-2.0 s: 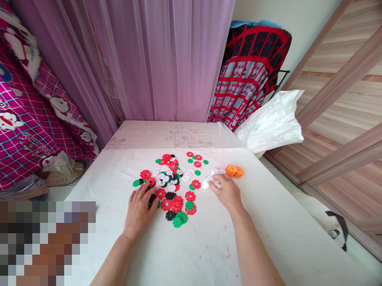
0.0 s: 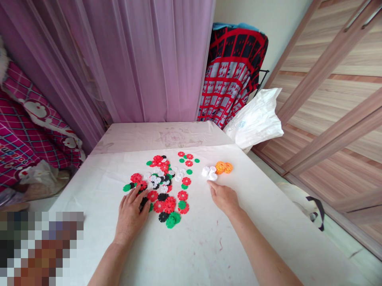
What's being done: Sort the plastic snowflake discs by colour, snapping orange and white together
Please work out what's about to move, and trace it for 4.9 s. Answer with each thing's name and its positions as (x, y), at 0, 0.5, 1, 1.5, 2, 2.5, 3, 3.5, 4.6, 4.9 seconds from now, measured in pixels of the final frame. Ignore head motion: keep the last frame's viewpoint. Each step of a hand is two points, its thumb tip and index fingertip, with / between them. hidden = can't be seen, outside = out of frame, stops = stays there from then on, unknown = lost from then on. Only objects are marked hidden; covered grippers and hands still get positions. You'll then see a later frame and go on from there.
right hand: (213, 187)/(208, 182) (217, 187)/(212, 182) (218, 187)/(215, 183) (222, 185)/(221, 182) (220, 184)/(220, 180) (212, 184)/(210, 178) (222, 187)/(220, 184) (220, 185)/(218, 181) (209, 183)/(209, 177) (209, 183)/(209, 178)

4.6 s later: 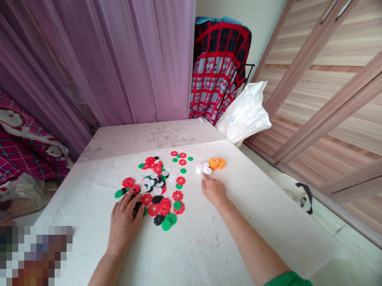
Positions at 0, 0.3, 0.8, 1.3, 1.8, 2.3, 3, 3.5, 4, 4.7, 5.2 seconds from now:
left hand: (141, 204)/(141, 194) (141, 204)/(141, 194) (138, 203)/(140, 193) (171, 220)/(170, 201) (169, 217)/(169, 200) (171, 213)/(173, 204) (166, 207)/(170, 197) (150, 202)/(157, 195) (149, 202)/(154, 197) (150, 202)/(156, 196) (147, 201)/(153, 195)
right hand: (204, 181)/(203, 175) (204, 181)/(203, 176) (173, 179)/(170, 171) (171, 179)/(166, 174) (165, 176)/(164, 179) (163, 179)/(161, 177) (157, 179)/(159, 177) (163, 178)/(161, 171) (171, 185)/(170, 184) (172, 192)/(171, 188) (172, 191)/(170, 184)

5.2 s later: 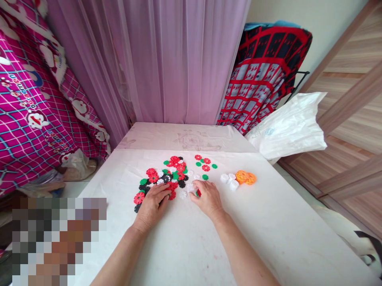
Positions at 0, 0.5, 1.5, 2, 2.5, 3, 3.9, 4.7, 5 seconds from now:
white snowflake disc: (191, 188) (183, 193) (184, 195) hidden hidden hidden hidden hidden hidden
white snowflake disc: hidden hidden (193, 187) (185, 193) (184, 195) (184, 195) (184, 195) hidden hidden
white snowflake disc: hidden (191, 174) (191, 174) (191, 174) (191, 174) (191, 174) (192, 176) (184, 194) (184, 195)
left hand: (168, 196)/(174, 192) (143, 185)/(144, 180) (147, 186)/(147, 180) stops
right hand: (192, 193)/(190, 186) (184, 198)/(183, 191) (190, 189)/(191, 186) (185, 196)/(184, 192) (187, 198)/(187, 195) (198, 181)/(198, 176) (194, 181)/(195, 179) (183, 199)/(182, 189) (183, 198)/(181, 194)

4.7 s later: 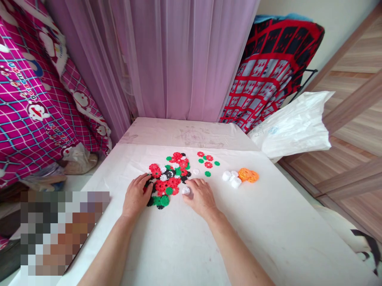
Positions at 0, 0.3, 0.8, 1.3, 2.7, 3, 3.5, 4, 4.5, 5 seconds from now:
white snowflake disc: (196, 172) (196, 172) (197, 171) (197, 173) (187, 190) stops
right hand: (185, 194)/(184, 185) (185, 194)/(184, 189) (196, 175)/(196, 170) (198, 174)/(198, 172) (183, 177)/(178, 173) (170, 176)/(167, 170) (175, 174)/(168, 169) (197, 172)/(193, 167) (195, 172)/(195, 165) (196, 175)/(195, 170)

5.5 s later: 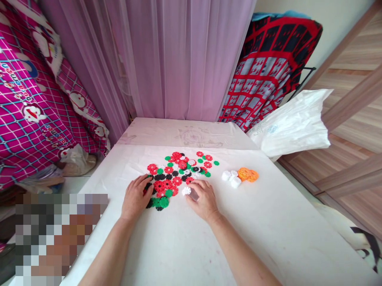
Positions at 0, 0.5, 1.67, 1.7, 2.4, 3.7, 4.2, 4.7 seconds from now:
white snowflake disc: (196, 169) (196, 169) (196, 169) (196, 170) (186, 190) (186, 191) (186, 191) hidden
right hand: (188, 194)/(186, 187) (188, 195)/(186, 188) (196, 171)/(196, 168) (196, 171)/(196, 168) (188, 192)/(186, 187) (191, 180)/(193, 176) (196, 183)/(195, 182) (187, 192)/(186, 189)

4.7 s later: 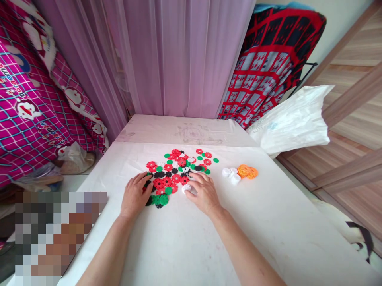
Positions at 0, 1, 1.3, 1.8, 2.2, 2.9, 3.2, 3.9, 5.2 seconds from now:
white snowflake disc: hidden hidden hidden hidden hidden hidden (194, 169) (191, 184) (186, 188)
right hand: (187, 190)/(186, 186) (203, 171)/(198, 166) (199, 174)/(198, 170) (188, 189)/(188, 186) (187, 190)/(187, 187) (190, 175)/(184, 173) (195, 170)/(194, 167) (191, 188)/(190, 183) (186, 171)/(178, 169)

